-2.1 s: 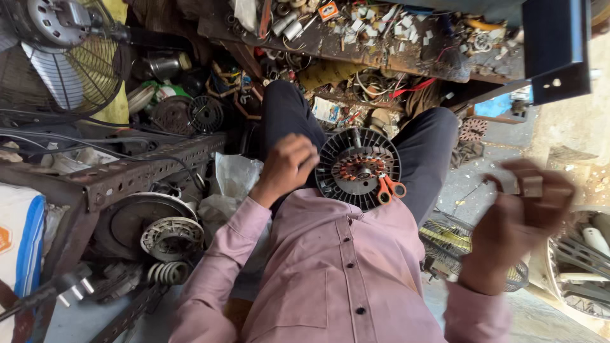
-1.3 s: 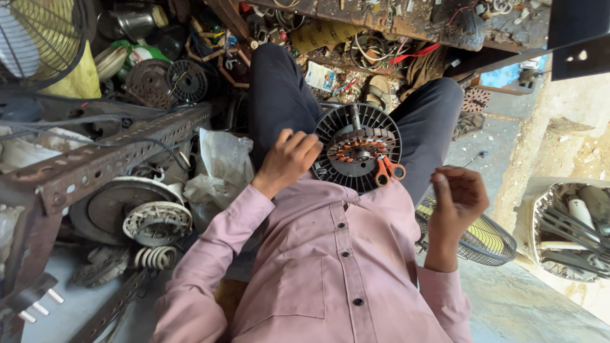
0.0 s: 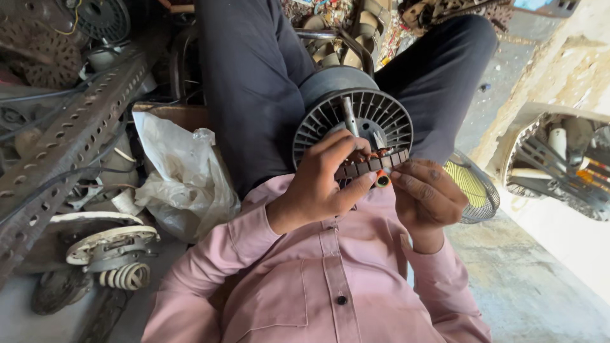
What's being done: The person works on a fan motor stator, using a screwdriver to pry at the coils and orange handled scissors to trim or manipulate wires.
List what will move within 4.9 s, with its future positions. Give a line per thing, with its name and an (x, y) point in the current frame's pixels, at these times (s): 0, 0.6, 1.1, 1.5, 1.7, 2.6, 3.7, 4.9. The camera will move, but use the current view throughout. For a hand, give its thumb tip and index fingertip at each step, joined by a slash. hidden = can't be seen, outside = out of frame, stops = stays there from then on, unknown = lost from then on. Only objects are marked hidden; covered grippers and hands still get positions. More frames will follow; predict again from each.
fan motor stator with copper coils and shaft: (370, 163) (371, 166) (372, 163) (370, 164) (371, 165) (368, 164) (371, 173) (385, 186)
left hand: (371, 174)/(366, 153) (367, 177)/(364, 162) (368, 175)/(367, 158) (369, 179)/(366, 158) (367, 179)/(364, 160) (363, 180)/(363, 153) (374, 195)/(366, 169) (394, 207)/(405, 186)
right hand: (391, 171)/(398, 172) (388, 175)/(386, 175) (381, 170)/(381, 170) (384, 175)/(378, 173) (380, 176)/(377, 174) (373, 168)/(382, 167) (383, 186)/(411, 179) (486, 58)/(487, 53)

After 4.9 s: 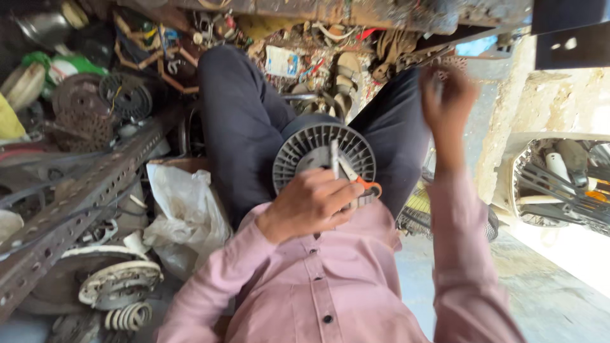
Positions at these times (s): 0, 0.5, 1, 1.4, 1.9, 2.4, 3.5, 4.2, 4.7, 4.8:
fan motor stator with copper coils and shaft: (345, 193) (346, 189) (345, 185) (345, 185) (342, 188) (340, 183) (333, 175) stops
blue-handled screwdriver: hidden hidden (402, 137) (382, 136) (342, 145) (366, 136) (337, 93) (361, 150) stops
left hand: (353, 211)/(357, 190) (352, 195)/(357, 179) (353, 195)/(354, 175) (354, 195)/(354, 185) (351, 190)/(347, 187) (347, 186)/(345, 182) (345, 185)/(326, 163) (275, 177)/(274, 174) (293, 193)/(286, 188) (290, 191)/(285, 188)

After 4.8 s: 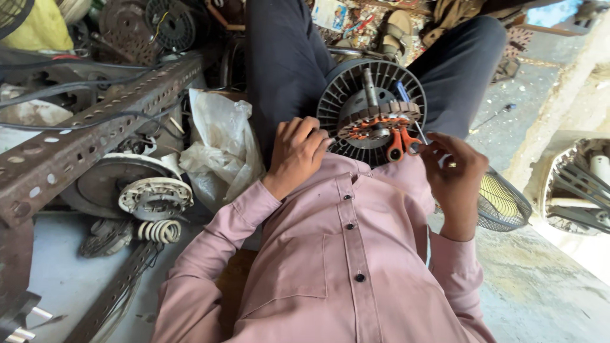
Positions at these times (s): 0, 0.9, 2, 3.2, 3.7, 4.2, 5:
fan motor stator with copper coils and shaft: (378, 120) (378, 120) (349, 143) (378, 130) (384, 131) (387, 130) (389, 129)
small white insulation piece: hidden hidden hidden (391, 141) (406, 140) (398, 140) hidden
left hand: (329, 141)/(325, 137) (367, 179)/(360, 176) (360, 159)/(349, 132) (380, 137)/(380, 122) (398, 139)/(401, 114) (386, 142)/(399, 113) (381, 141)/(401, 114)
right hand: (426, 148)/(429, 135) (363, 182)/(371, 179) (394, 175)/(401, 173) (402, 148)/(403, 142) (414, 142)/(418, 143) (407, 148)/(409, 138) (403, 153)/(404, 138)

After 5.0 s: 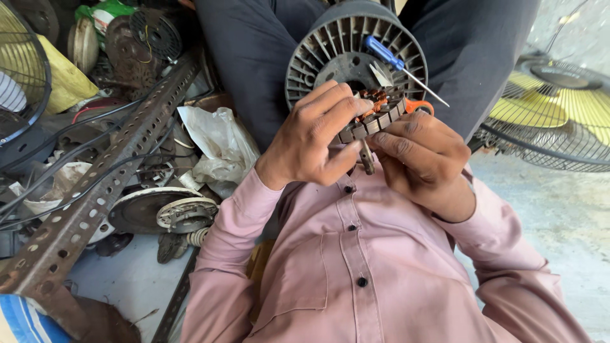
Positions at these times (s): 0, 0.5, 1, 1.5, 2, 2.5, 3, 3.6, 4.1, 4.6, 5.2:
fan motor stator with copper coils and shaft: (367, 116) (363, 122) (358, 124) (356, 113) (358, 110) (358, 110) (362, 112) (367, 122) (357, 125) (365, 124) (361, 130)
left hand: (352, 142)/(364, 105) (349, 142)/(359, 115) (344, 150)/(346, 117) (358, 137)/(350, 110) (360, 130)/(355, 121) (358, 131)/(356, 116) (350, 140)/(361, 113) (351, 145)/(353, 122) (355, 147)/(342, 117) (298, 132)/(293, 127) (324, 144)/(334, 134)
right hand: (386, 146)/(375, 135) (377, 143)/(369, 139) (364, 148)/(389, 135) (368, 139)/(386, 135) (366, 135)/(395, 135) (373, 134)/(396, 139) (361, 140)/(374, 142) (381, 135)/(427, 110) (371, 141)/(385, 115) (386, 140)/(407, 103) (431, 134)/(450, 112)

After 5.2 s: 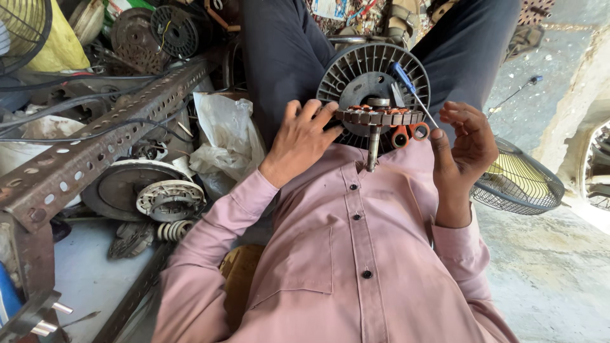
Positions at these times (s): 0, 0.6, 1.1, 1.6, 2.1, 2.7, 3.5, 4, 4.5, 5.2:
small white insulation piece: hidden hidden hidden (390, 146) hidden hidden hidden (381, 125) hidden hidden
left hand: (332, 133)/(342, 127) (329, 137)/(332, 131) (361, 177)/(363, 175) (380, 147)/(375, 134) (372, 127)/(377, 100) (370, 131)/(381, 103) (372, 130)/(382, 105) (376, 129)/(372, 104) (377, 134)/(372, 104) (382, 128)/(382, 101)
right hand: (435, 128)/(451, 112) (436, 133)/(453, 121) (367, 181)/(372, 175) (398, 148)/(404, 153) (397, 135)/(393, 124) (399, 135)/(395, 124) (394, 139)/(388, 120) (387, 128)/(406, 124) (388, 134)/(397, 130) (385, 125)/(393, 123)

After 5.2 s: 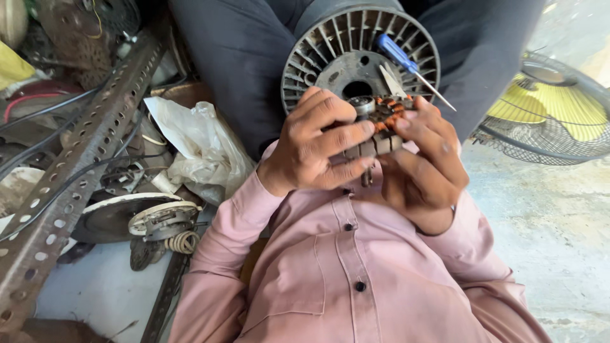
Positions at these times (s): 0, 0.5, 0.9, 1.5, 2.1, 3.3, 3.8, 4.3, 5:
fan motor stator with copper coils and shaft: (370, 129) (372, 138) (364, 123) (363, 120) (374, 158) (358, 124) (333, 113) (327, 115) (375, 102)
left hand: (374, 162)/(370, 128) (372, 164)/(370, 132) (363, 172)/(363, 141) (363, 168)/(363, 142) (385, 185)/(369, 155) (332, 116)/(348, 108) (342, 114)/(344, 112) (330, 121)/(330, 119) (277, 87)/(286, 93)
right hand: (380, 147)/(389, 150) (380, 152)/(396, 153) (383, 161)/(396, 162) (385, 158)/(397, 158) (391, 161)/(404, 158) (384, 128)/(392, 90) (368, 134)/(379, 97) (366, 142)/(387, 114) (429, 96)/(426, 78)

